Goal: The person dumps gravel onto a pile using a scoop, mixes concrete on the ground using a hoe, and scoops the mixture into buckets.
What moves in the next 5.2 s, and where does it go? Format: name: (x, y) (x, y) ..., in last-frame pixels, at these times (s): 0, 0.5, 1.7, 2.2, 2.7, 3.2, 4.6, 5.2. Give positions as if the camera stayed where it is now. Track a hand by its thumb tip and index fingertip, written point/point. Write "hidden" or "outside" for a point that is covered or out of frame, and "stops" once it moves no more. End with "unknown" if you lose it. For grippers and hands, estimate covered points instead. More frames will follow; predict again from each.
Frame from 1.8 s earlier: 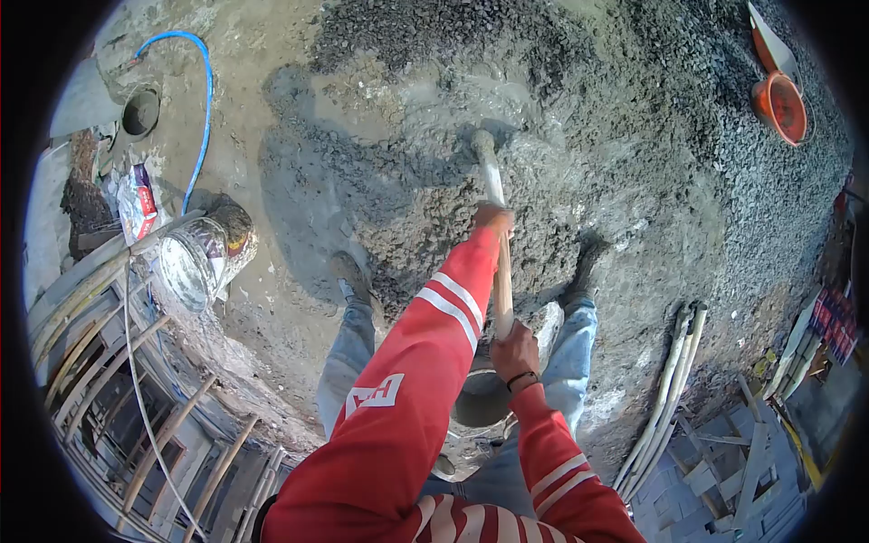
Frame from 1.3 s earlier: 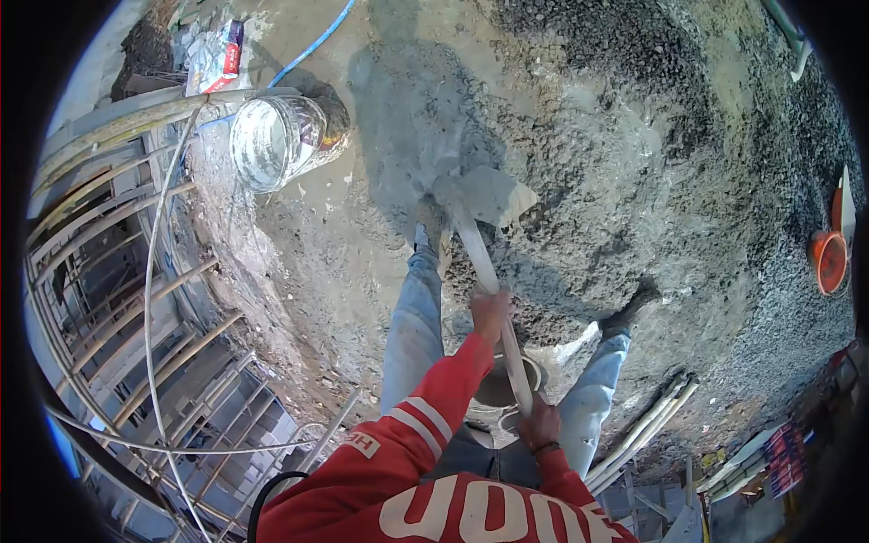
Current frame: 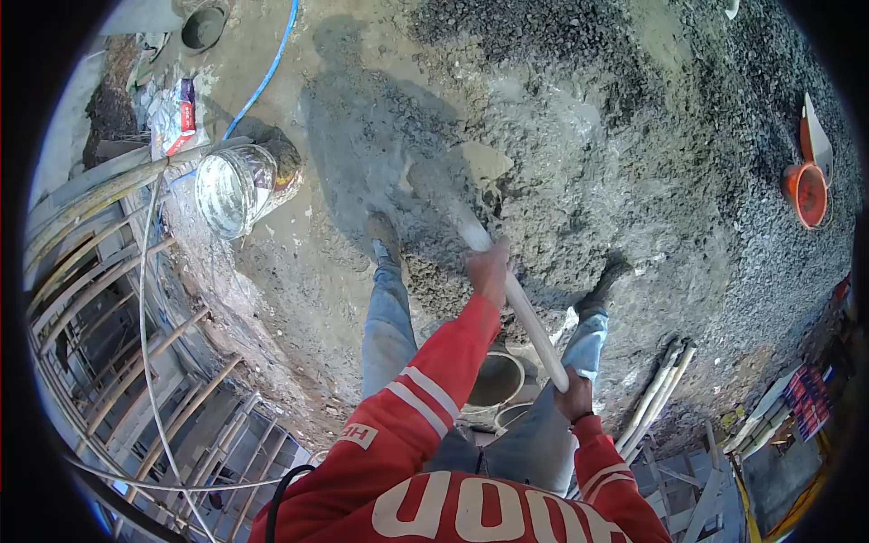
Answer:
wooden-handled hoe: (483, 244) (506, 271) (477, 303) (398, 148) (522, 307) (698, 358) (635, 339) (578, 376)
grey bucket with white handle: (494, 377) (494, 377) (494, 377) (494, 377) (494, 377) (494, 377) (486, 383) (599, 397)
left hand: (504, 235)/(498, 243) (518, 275)/(511, 274) (498, 317)/(484, 313) (421, 150)/(410, 153) (549, 301)/(545, 305) (643, 446)/(626, 434) (512, 391)/(511, 389) (613, 377)/(614, 374)
right hand: (558, 382)/(564, 373) (515, 394)/(523, 383) (507, 423)/(516, 407) (432, 221)/(437, 211) (620, 407)/(623, 397) (714, 418)/(717, 413) (705, 411)/(709, 409) (660, 414)/(660, 410)

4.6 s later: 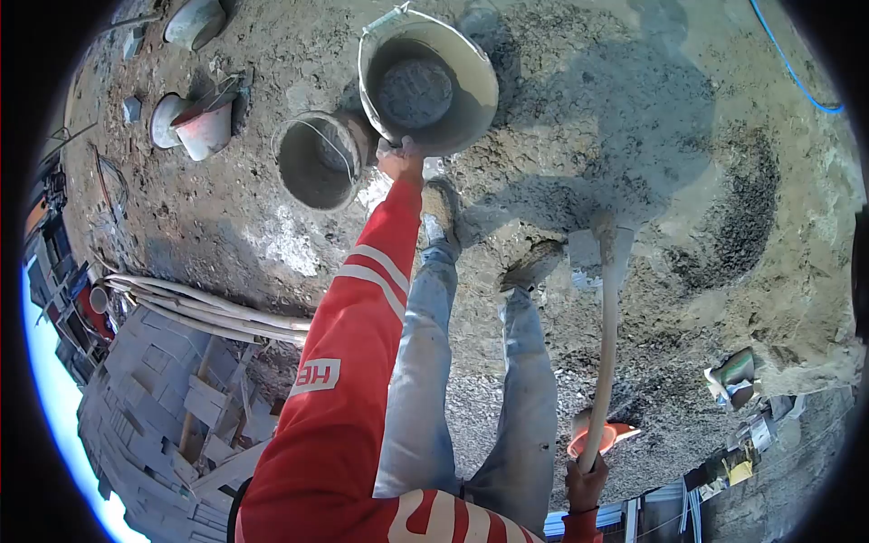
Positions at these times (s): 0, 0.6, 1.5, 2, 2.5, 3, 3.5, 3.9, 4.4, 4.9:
wooden-handled hoe: (608, 326) (563, 263) (489, 127) (656, 171) outside (631, 145) (699, 5) (603, 129) (496, 49) (624, 174)
grey bucket with white handle: (428, 86) (378, 276) (391, 248) stops
left hand: (407, 134)/(399, 131) (414, 288)/(414, 285) (479, 108)/(480, 121) (690, 149)/(689, 161) outside/(534, 4) (671, 155)/(664, 169) (725, 63)/(734, 86) (635, 230)/(651, 223) (474, 15)/(458, 23) (607, 146)/(609, 151)
right hand: (571, 461)/(578, 463) (607, 421)/(616, 417) (585, 196)/(586, 175) (770, 246)/(768, 228) (629, 57)/(630, 42) (680, 288)/(687, 272) (683, 18)/(683, 23) (638, 208)/(645, 189) (595, 139)/(602, 125) (681, 255)/(693, 244)

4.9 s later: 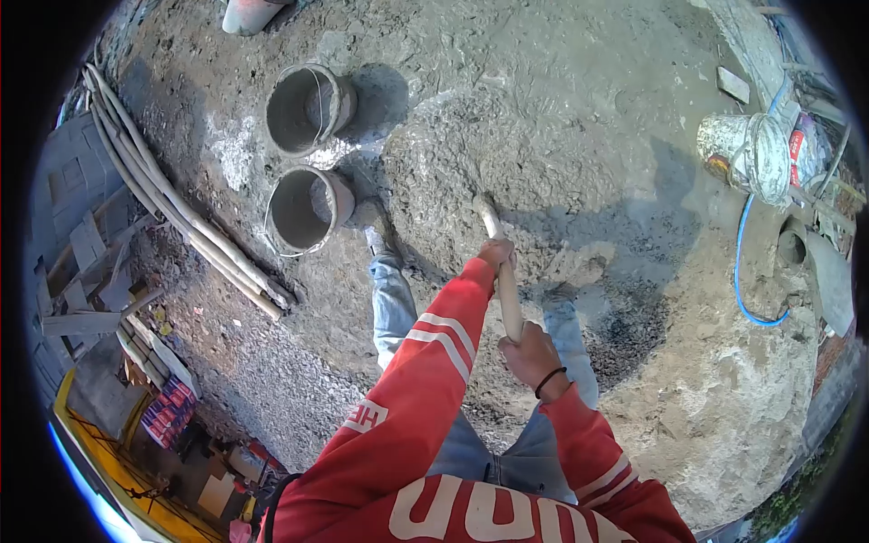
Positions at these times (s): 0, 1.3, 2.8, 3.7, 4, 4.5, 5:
wooden-handled hoe: (502, 265) (334, 251) (320, 257) (535, 277) (479, 293) (315, 277) (337, 245)
left hand: (510, 238)/(509, 242) (325, 227)/(319, 229) (301, 235)/(301, 237) (543, 261)/(541, 266) (497, 256)/(495, 262) (309, 249)/(307, 251) (327, 216)/(322, 219)
right hand: (501, 339)/(518, 338) (433, 337)/(438, 320) (432, 305)/(435, 289) (529, 353)/(541, 352) (449, 373)/(468, 377) (408, 381)/(413, 359) (433, 326)/(436, 311)

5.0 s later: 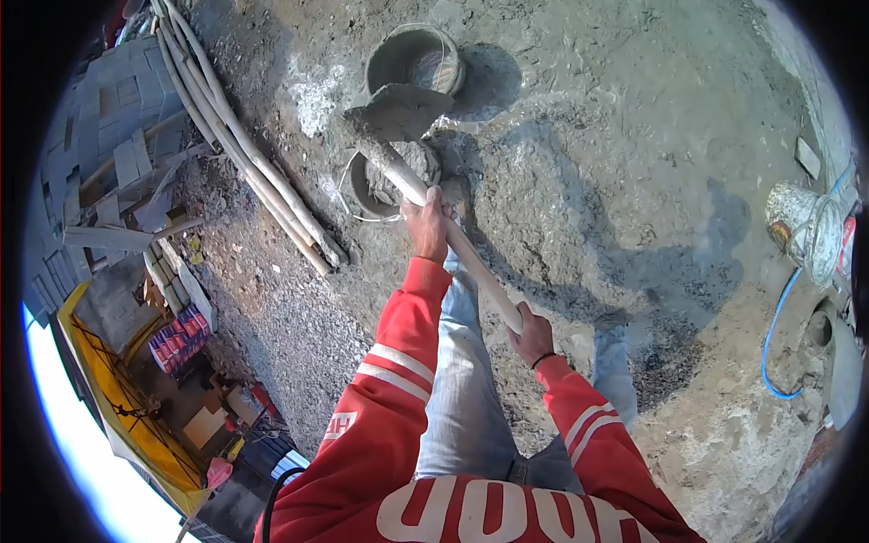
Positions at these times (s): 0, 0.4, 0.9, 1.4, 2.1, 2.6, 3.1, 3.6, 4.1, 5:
wooden-handled hoe: (437, 220) (567, 273) (537, 290) (409, 253) (624, 261) (702, 306) (637, 281) (527, 241) (431, 126) (583, 157)
left hand: (439, 188)/(430, 189) (573, 260)/(566, 262) (558, 256)/(554, 260) (404, 224)/(400, 227) (644, 239)/(641, 236) (705, 292)/(701, 291) (626, 263)/(617, 263) (537, 178)/(535, 183) (425, 100)/(420, 102) (593, 150)/(576, 143)
right hand: (510, 323)/(518, 309) (569, 370)/(583, 364) (508, 372)/(531, 367) (503, 370)/(511, 353) (564, 375)/(581, 365) (673, 346)/(680, 347) (612, 348)/(612, 352) (497, 346)/(500, 353) (528, 236)/(538, 210) (571, 247)/(584, 240)

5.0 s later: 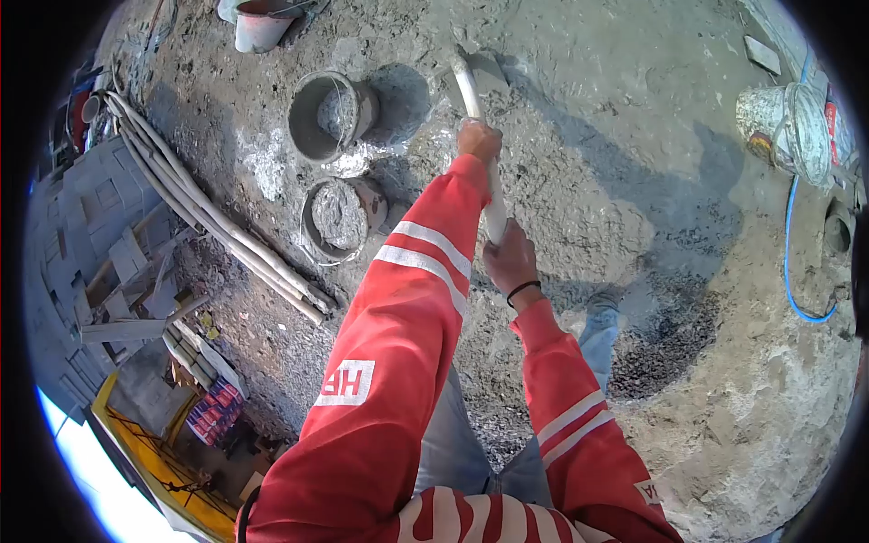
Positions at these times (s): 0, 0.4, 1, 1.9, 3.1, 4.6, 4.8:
wooden-handled hoe: (481, 143) (508, 255) (375, 264) (433, 111) (340, 245) (486, 292) (423, 285)
left hand: (498, 130)/(482, 130) (521, 247)/(518, 250) (407, 192)/(410, 198) (437, 74)/(430, 78) (364, 175)/(367, 180) (511, 259)/(509, 263) (453, 225)/(453, 229)
right hand: (486, 240)/(503, 227) (509, 346)/(529, 334) (326, 401)/(358, 373) (487, 233)/(497, 206) (324, 402)/(353, 379) (455, 362)/(481, 358) (364, 379)/(396, 366)

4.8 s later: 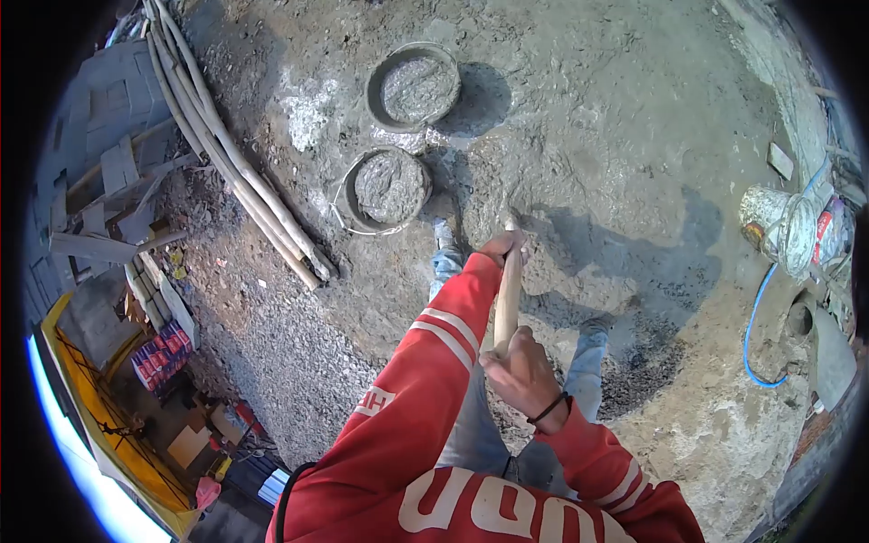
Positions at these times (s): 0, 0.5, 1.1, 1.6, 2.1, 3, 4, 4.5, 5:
wooden-handled hoe: (512, 278) (441, 166) (558, 264) (555, 293) (438, 173) (503, 451) hidden hidden hidden
left hand: (523, 231)/(520, 235) (445, 135)/(439, 137) (564, 259)/(556, 258) (564, 271)/(561, 273) (442, 143)/(437, 149) (290, 441)/(288, 426) unknown
right hand: (488, 352)/(512, 344) (503, 277)/(513, 264) (554, 352)/(568, 340) (546, 356)/(556, 359) (479, 304)/(490, 297) (494, 459)/(503, 454) (407, 461)/(418, 456) (381, 443)/(393, 439) (396, 446)/(407, 442)

